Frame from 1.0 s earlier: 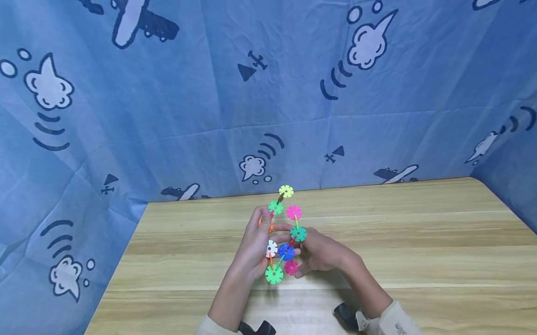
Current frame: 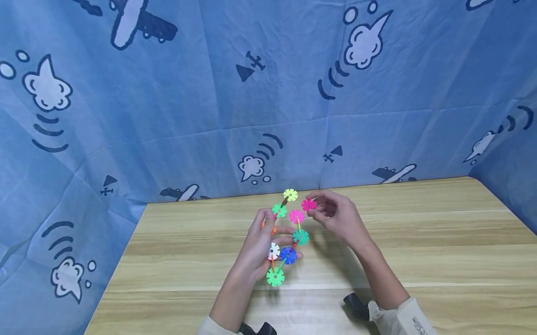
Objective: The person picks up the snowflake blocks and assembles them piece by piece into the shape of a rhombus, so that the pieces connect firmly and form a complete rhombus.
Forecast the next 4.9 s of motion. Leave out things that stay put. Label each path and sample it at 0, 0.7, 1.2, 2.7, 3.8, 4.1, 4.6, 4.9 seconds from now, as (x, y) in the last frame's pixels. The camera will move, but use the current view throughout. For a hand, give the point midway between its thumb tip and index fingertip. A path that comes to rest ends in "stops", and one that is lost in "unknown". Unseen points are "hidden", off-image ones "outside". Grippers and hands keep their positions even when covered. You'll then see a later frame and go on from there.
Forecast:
magenta snowflake block: (309, 205) (302, 206) (298, 208) (303, 211) (297, 205) stops

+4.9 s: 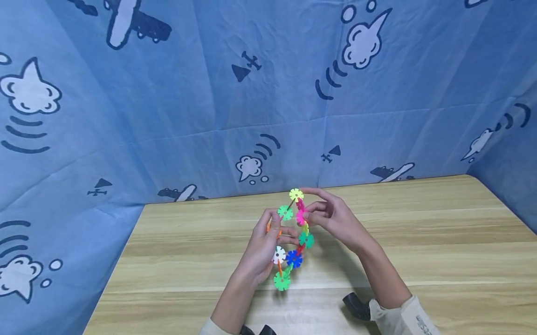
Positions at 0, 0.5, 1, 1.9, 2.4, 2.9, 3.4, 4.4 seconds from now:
multicolored snowflake block assembly: (291, 239) (293, 243) (295, 241) (292, 254) (290, 250) (290, 251) (290, 250) (291, 255)
magenta snowflake block: (300, 205) (302, 210) (301, 209) (287, 219) (282, 217) (281, 217) (282, 217) (280, 221)
right hand: (311, 203) (314, 202) (311, 202) (298, 211) (300, 216) (300, 226) stops

